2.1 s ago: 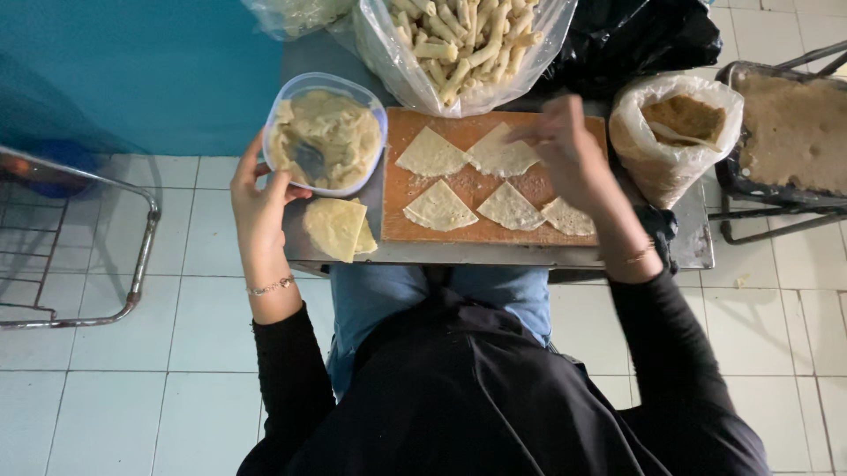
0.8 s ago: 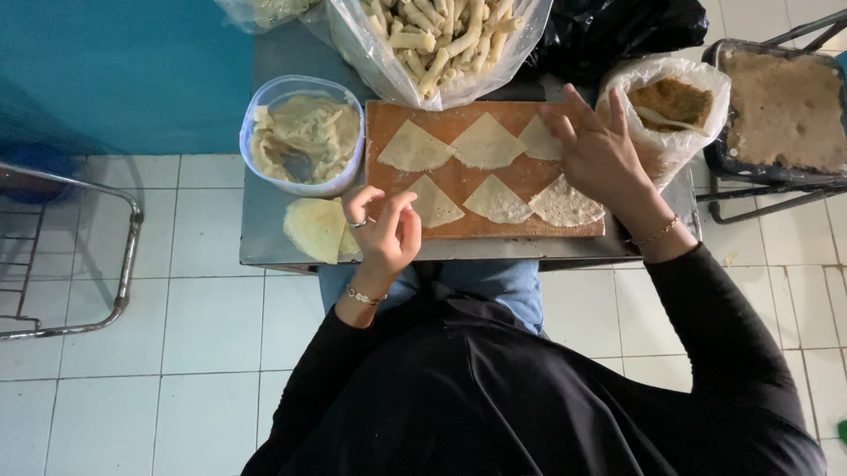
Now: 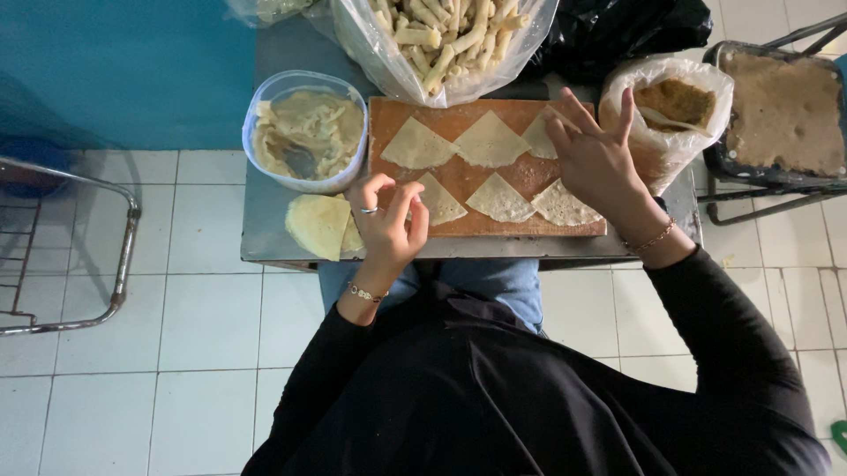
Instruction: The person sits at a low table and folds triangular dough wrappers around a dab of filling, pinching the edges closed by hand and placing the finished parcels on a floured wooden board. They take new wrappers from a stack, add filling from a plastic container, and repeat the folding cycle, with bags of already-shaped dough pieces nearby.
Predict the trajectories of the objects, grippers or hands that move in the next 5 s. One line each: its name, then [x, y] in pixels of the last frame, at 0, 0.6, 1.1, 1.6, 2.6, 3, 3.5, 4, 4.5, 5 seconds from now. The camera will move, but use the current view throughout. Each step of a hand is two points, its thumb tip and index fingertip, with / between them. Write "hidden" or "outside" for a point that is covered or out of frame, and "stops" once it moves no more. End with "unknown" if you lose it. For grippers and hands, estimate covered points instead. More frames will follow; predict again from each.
plastic container of pale filling: [306, 132] [306, 132] [306, 132] [306, 132] [309, 133] [308, 132] [322, 127] [327, 124] [324, 122] [306, 119]
left hand: [414, 200]/[419, 187] [426, 192]/[428, 176] [423, 192]/[427, 177] [418, 184]/[422, 175] [264, 151]/[272, 147] [255, 161]/[267, 156] [271, 166]/[247, 125] [279, 167]/[252, 127] [275, 163]/[248, 129] [252, 157]/[235, 128]
right hand: [568, 144]/[552, 117] [516, 152]/[511, 117] [515, 141]/[503, 115] [529, 140]/[528, 93] [521, 151]/[503, 125] [536, 150]/[524, 132] [398, 191]/[379, 158] [333, 175]/[318, 149] [326, 181]/[312, 143] [396, 150]/[387, 117]

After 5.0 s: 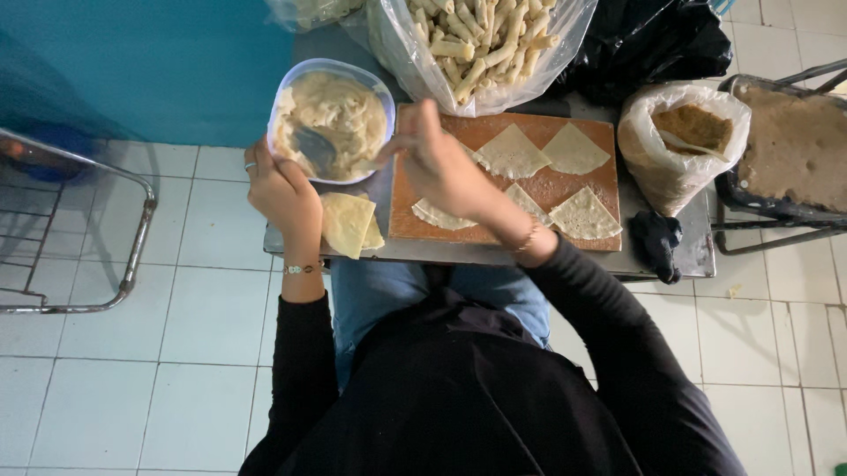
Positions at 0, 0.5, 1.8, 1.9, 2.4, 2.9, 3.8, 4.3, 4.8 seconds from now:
left hand: [277, 154]/[264, 126] [286, 146]/[286, 127] [324, 153]/[316, 127] [385, 174]/[384, 150] [438, 193]/[435, 173] [437, 197]/[436, 170] stops
right hand: [417, 157]/[412, 124] [394, 146]/[404, 92] [498, 142]/[492, 109] [509, 152]/[497, 102] [463, 140]/[459, 117] [458, 170]/[440, 130] [435, 204]/[429, 157] [434, 196]/[445, 146] [439, 204]/[438, 161]

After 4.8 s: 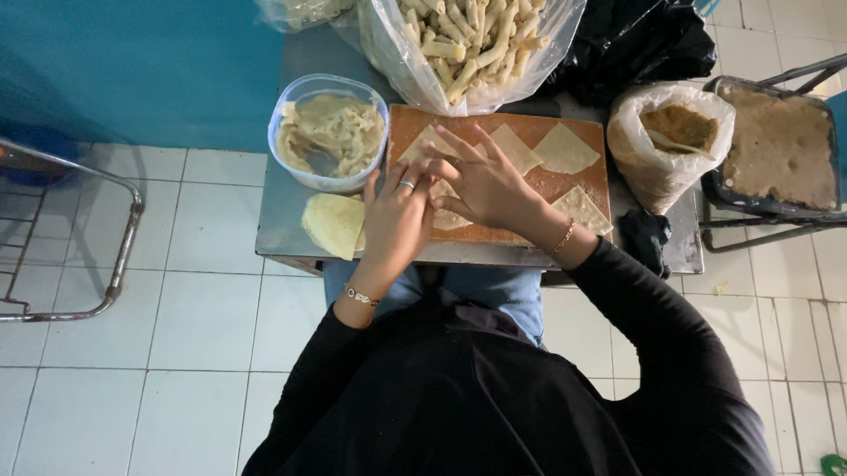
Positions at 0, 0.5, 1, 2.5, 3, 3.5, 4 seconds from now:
left hand: [431, 201]/[430, 174] [433, 195]/[431, 169] [470, 197]/[477, 173] [493, 314]/[495, 285] [424, 321]/[439, 272] [422, 313]/[433, 261] [423, 319]/[438, 264]
right hand: [432, 204]/[430, 161] [462, 188]/[468, 145] [497, 189]/[495, 148] [454, 194]/[432, 165] [425, 191]/[411, 160] [421, 201]/[391, 165] [467, 147]/[460, 117]

